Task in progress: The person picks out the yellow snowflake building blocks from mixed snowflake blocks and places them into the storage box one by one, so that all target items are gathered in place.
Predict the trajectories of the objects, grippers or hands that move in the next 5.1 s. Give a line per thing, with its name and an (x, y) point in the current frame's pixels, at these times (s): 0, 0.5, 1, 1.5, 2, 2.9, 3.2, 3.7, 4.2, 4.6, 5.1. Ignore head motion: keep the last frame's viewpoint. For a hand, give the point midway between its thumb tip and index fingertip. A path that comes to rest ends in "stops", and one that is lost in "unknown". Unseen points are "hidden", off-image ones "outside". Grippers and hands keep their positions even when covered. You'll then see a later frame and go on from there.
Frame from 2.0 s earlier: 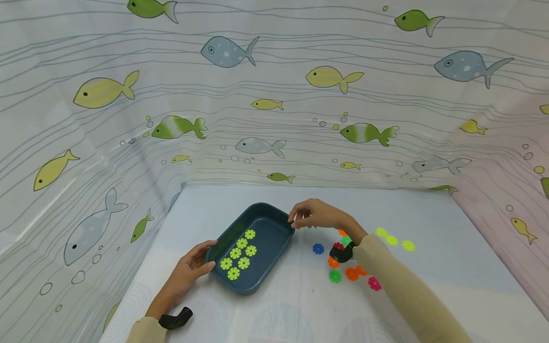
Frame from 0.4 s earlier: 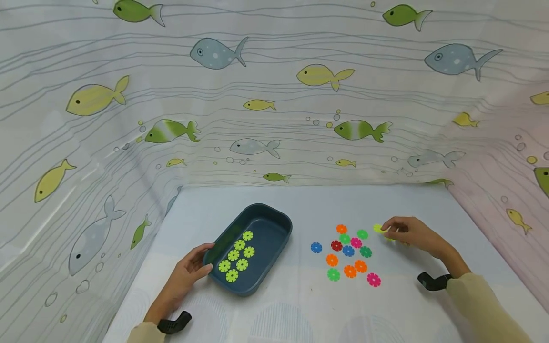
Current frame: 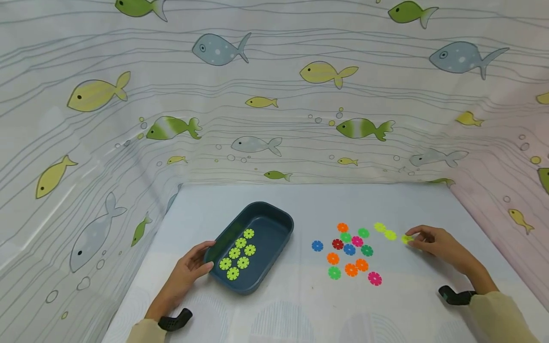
yellow snowflake block: (407, 239) (407, 239) (407, 239) (404, 241) (407, 242) (393, 230) (387, 228) (374, 222) (361, 219) (349, 216) (335, 215)
right hand: (404, 240) (409, 241) (408, 244) (404, 242) (405, 244) (393, 231) (387, 228) (372, 221) (360, 218) (347, 216) (333, 213)

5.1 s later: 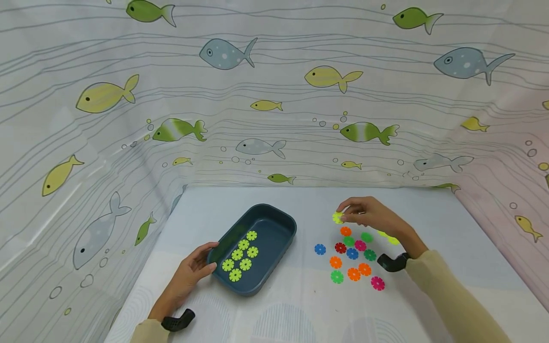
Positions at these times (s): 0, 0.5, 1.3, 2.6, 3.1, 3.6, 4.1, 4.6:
yellow snowflake block: (338, 218) (322, 220) (292, 225) (260, 238) (257, 237) (252, 236) (250, 235) (256, 239)
right hand: (336, 216) (319, 218) (288, 223) (253, 236) (249, 235) (245, 233) (243, 233) (249, 239)

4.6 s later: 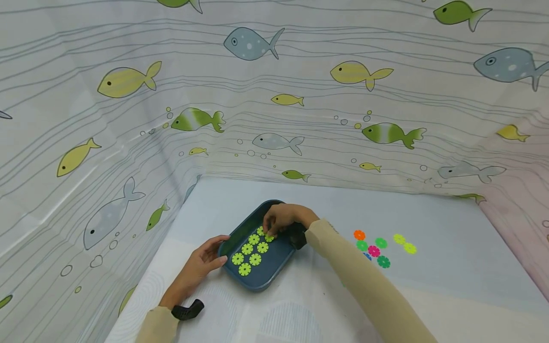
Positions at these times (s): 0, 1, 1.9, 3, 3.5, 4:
right hand: (261, 235) (261, 232) (294, 218) (372, 229) (398, 241) (411, 248)

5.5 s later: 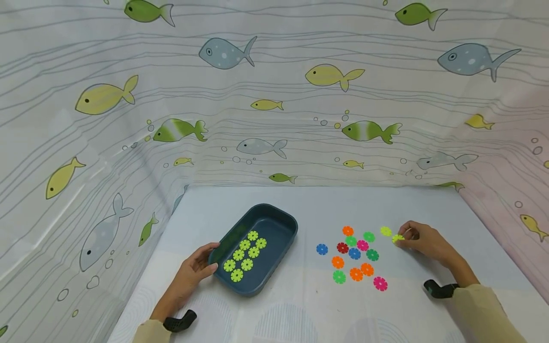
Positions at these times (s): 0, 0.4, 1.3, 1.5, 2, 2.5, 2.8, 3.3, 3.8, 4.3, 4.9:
yellow snowflake block: (398, 238) (396, 241) (378, 229) (370, 225) (351, 219) (322, 220) (304, 225) (280, 238) (255, 247) (242, 257) (243, 267)
right hand: (394, 241) (395, 241) (377, 228) (369, 225) (350, 218) (319, 219) (301, 223) (274, 236) (248, 245) (234, 254) (233, 263)

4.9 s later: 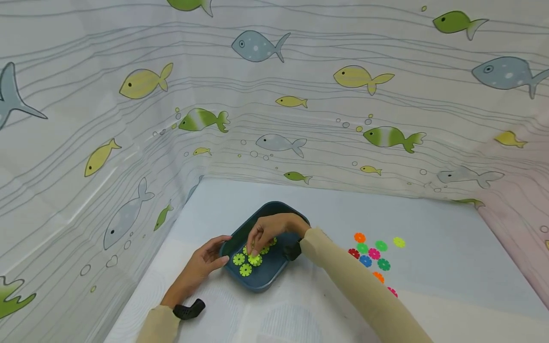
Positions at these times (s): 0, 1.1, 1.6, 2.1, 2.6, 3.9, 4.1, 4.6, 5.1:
yellow snowflake block: (255, 259) (255, 274) stops
right hand: (245, 255) (245, 271) (244, 272) (239, 260) (275, 240) (375, 239) (388, 238) (401, 240) (399, 242)

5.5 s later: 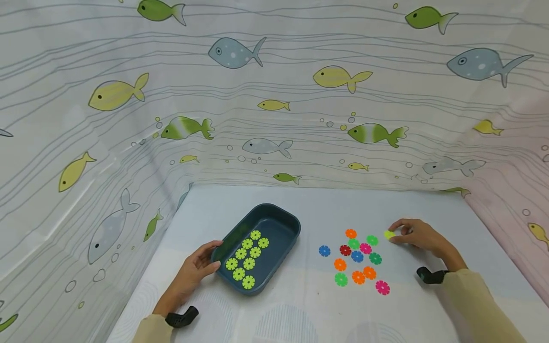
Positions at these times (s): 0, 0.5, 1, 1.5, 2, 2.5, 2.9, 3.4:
yellow snowflake block: (389, 234) (393, 235) (393, 232) (387, 229) (373, 224) (358, 218) (345, 216) (329, 219)
right hand: (387, 238) (391, 236) (391, 231) (386, 226) (372, 222) (356, 216) (345, 214) (326, 215)

